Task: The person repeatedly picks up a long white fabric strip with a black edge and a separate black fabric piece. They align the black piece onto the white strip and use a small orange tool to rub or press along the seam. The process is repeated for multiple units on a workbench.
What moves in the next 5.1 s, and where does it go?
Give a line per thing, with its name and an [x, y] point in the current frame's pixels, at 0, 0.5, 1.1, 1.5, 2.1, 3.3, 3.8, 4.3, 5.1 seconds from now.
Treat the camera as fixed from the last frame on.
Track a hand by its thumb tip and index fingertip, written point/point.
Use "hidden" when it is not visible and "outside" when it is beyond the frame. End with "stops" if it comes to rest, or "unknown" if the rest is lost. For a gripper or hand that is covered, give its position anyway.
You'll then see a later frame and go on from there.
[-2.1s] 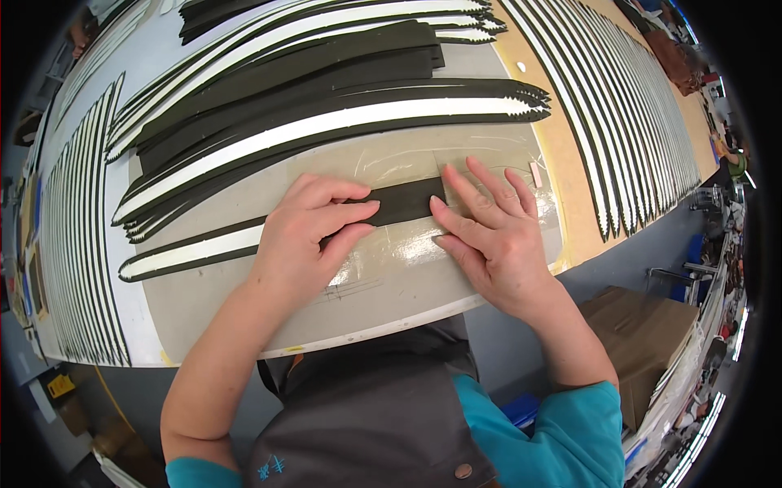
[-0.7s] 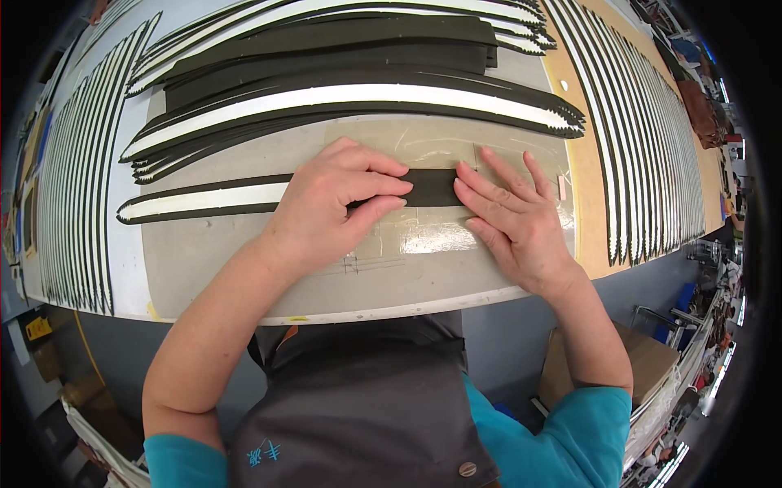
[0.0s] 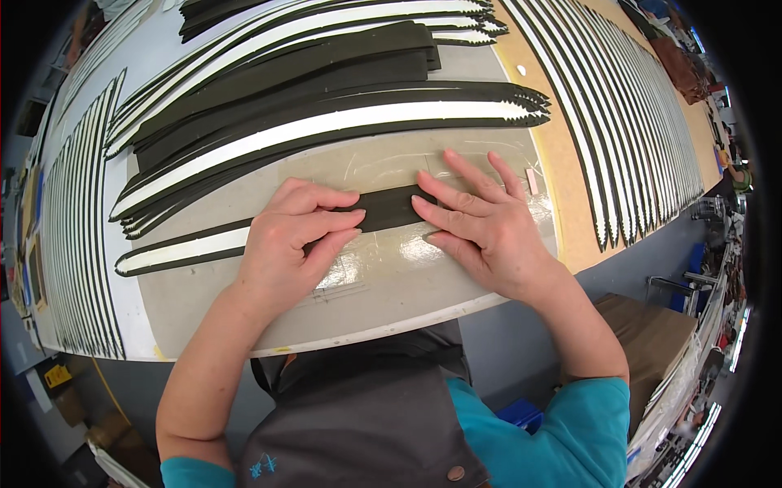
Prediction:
long black strip with white center: [275, 229] [264, 230] [262, 231] [257, 233] [263, 230] [258, 248] [270, 249] [274, 253] [298, 276]
left hand: [347, 236]/[359, 216] [336, 233]/[344, 212] [337, 237]/[350, 217] [329, 248]/[340, 215] [348, 228]/[339, 207] [362, 238]/[368, 228] [362, 257]/[365, 243] [384, 241]/[384, 222] [360, 261]/[358, 257]
right hand: [437, 241]/[415, 206] [442, 236]/[423, 202] [445, 241]/[422, 202] [418, 255]/[388, 208] [431, 221]/[422, 186] [416, 223]/[421, 218] [431, 249]/[424, 232] [435, 240]/[438, 216] [390, 271]/[403, 255]

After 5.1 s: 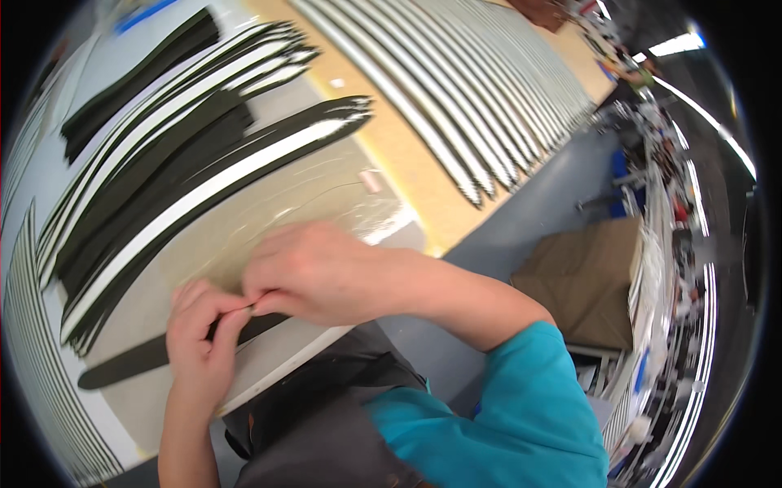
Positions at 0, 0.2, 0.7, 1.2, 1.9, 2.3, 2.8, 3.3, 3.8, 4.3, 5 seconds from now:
long black strip with white center: [195, 342] [194, 341] [195, 335] [175, 338] [177, 317] stops
left hand: [242, 313]/[238, 311] [224, 309]/[220, 316] [213, 306]/[213, 314] [233, 318]/[226, 316] [214, 284]/[202, 291] [213, 288]/[201, 294] [213, 287]/[198, 280] [218, 312]/[211, 287] [219, 316]/[217, 293] [215, 318]/[214, 295] [213, 316]/[214, 288]
right hand: [261, 313]/[266, 296] [247, 321]/[265, 300] [254, 314]/[270, 303] [290, 278]/[306, 270] [302, 254]/[289, 241] [302, 258]/[284, 242] [304, 254]/[289, 243] [305, 249]/[292, 235] [307, 253]/[293, 239] [303, 258]/[287, 245] [309, 249]/[293, 235]

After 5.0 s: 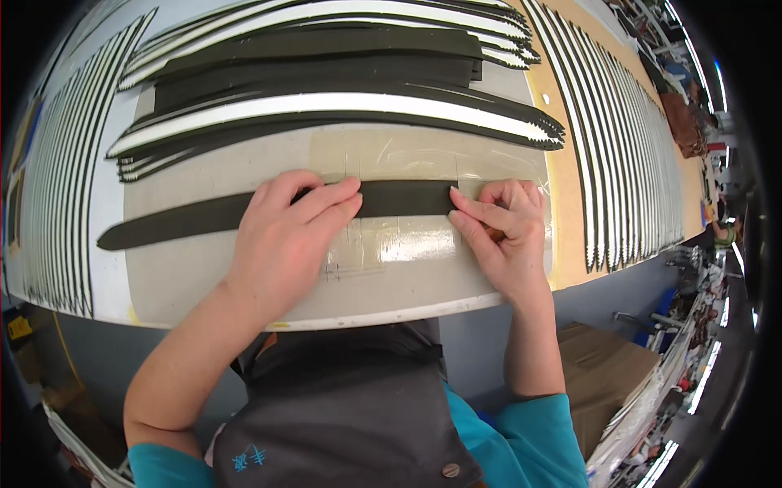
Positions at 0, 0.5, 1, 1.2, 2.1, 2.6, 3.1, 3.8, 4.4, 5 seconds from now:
long black strip with white center: [279, 205] [258, 204] [251, 208] [250, 211] [251, 210] [253, 211] [251, 211] [255, 200] [304, 199] [281, 177]
small orange chalk piece: hidden [500, 222] [388, 181] [388, 182] [407, 183] [389, 221] [413, 215] [471, 225] [518, 233] [518, 233]
left hand: [330, 226]/[352, 200] [331, 222]/[361, 198] [340, 228]/[367, 205] [342, 231]/[368, 209] [341, 231]/[365, 208] [340, 228]/[363, 208] [336, 231]/[361, 209] [351, 220]/[368, 201] [413, 184]/[417, 147] [165, 200]/[195, 171]
right hand: [459, 220]/[458, 199] [499, 234]/[514, 220] [399, 177]/[403, 168] [393, 170]/[396, 165] [409, 170]/[412, 166] [392, 211]/[396, 209] [417, 203]/[420, 199] [484, 216]/[493, 185] [556, 148]/[542, 110] [424, 177]/[421, 136]

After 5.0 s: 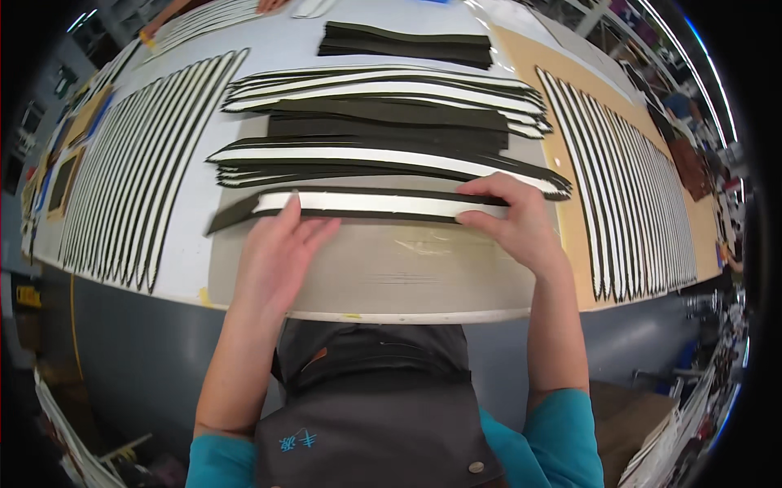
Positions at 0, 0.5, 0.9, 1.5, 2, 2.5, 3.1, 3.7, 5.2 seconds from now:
long black strip with white center: [373, 204] [399, 224] [422, 227] [433, 232] [418, 234] [407, 237] [406, 233] [392, 232] [373, 229]
left hand: [284, 199]/[307, 187] [409, 277]/[428, 242] [423, 282]/[442, 243] [431, 277]/[450, 245] [447, 253]/[475, 240] [452, 253]/[479, 242] [459, 250]/[485, 240] [480, 242]/[481, 224] [443, 246]/[456, 221]
right hand: [467, 218]/[466, 189] [498, 273]/[511, 237] [501, 283]/[519, 243] [507, 282]/[522, 245] [511, 281]/[524, 248] [530, 255]/[541, 228] [506, 235]/[510, 222] [497, 234]/[500, 233] [483, 268]/[484, 237]

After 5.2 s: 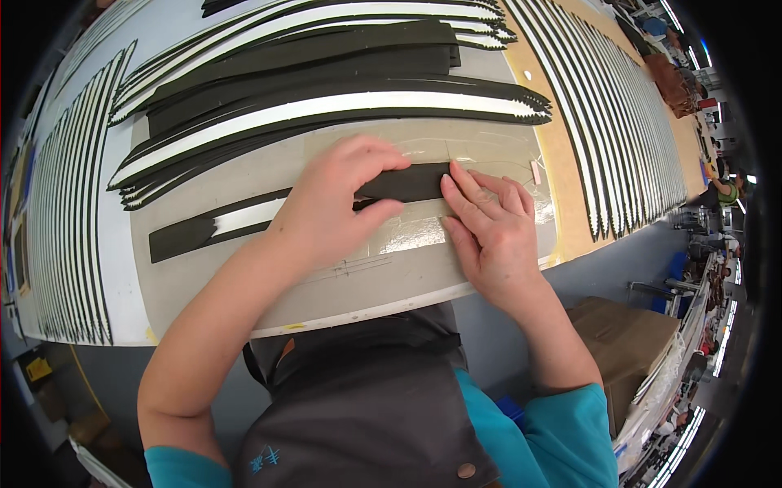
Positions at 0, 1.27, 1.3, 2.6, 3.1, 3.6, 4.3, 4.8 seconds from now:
long black strip with white center: [299, 205] [296, 208] [297, 209] [293, 207] [299, 209] [296, 223] [308, 212] [302, 212]
left hand: [393, 206]/[403, 171] [379, 215]/[401, 194] [379, 215]/[401, 194] [352, 225]/[360, 197] [373, 197]/[367, 174] [367, 223]/[369, 221] [369, 225]/[373, 208] [332, 231]/[338, 213]
right hand: [451, 221]/[446, 182] [449, 222]/[438, 182] [449, 222]/[438, 183] [449, 217]/[443, 184] [443, 187]/[443, 162] [450, 213]/[452, 207] [444, 230]/[445, 189] [453, 225]/[451, 190]

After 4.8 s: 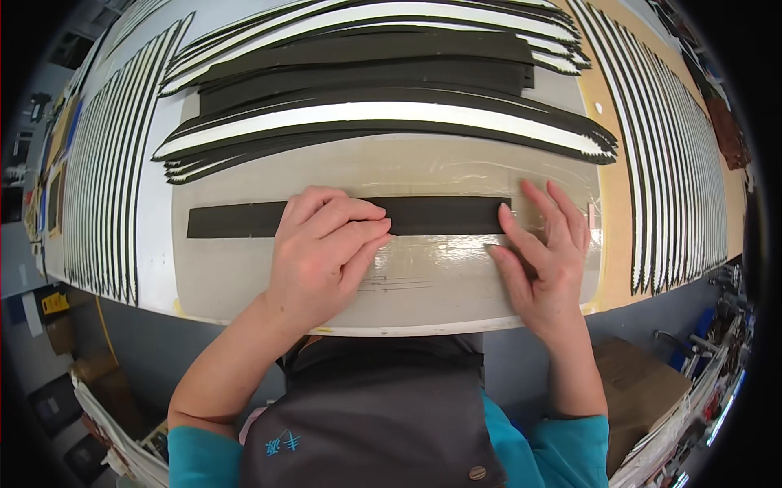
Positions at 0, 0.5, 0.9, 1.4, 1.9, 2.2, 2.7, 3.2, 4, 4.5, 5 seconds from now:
long black strip with white center: [348, 216] [344, 212] [352, 214] [358, 214] [362, 211] [360, 212] [341, 213] [340, 203] [334, 203] stops
left hand: [376, 240]/[385, 224] [390, 238]/[410, 214] [387, 238]/[403, 217] [385, 236]/[401, 214] [375, 236]/[395, 214] [381, 235]/[399, 214] [390, 237]/[401, 215] [389, 231]/[407, 205] [391, 232]/[418, 211] [395, 236]/[417, 216] [395, 236]/[415, 217]
right hand: [498, 252]/[502, 217] [499, 253]/[502, 216] [494, 253]/[497, 213] [489, 251]/[494, 215] [488, 251]/[491, 214] [491, 249]/[495, 212] [500, 245]/[499, 213] [511, 233]/[510, 204] [555, 234]/[563, 231] [436, 181]/[448, 182] [440, 182]/[449, 188]

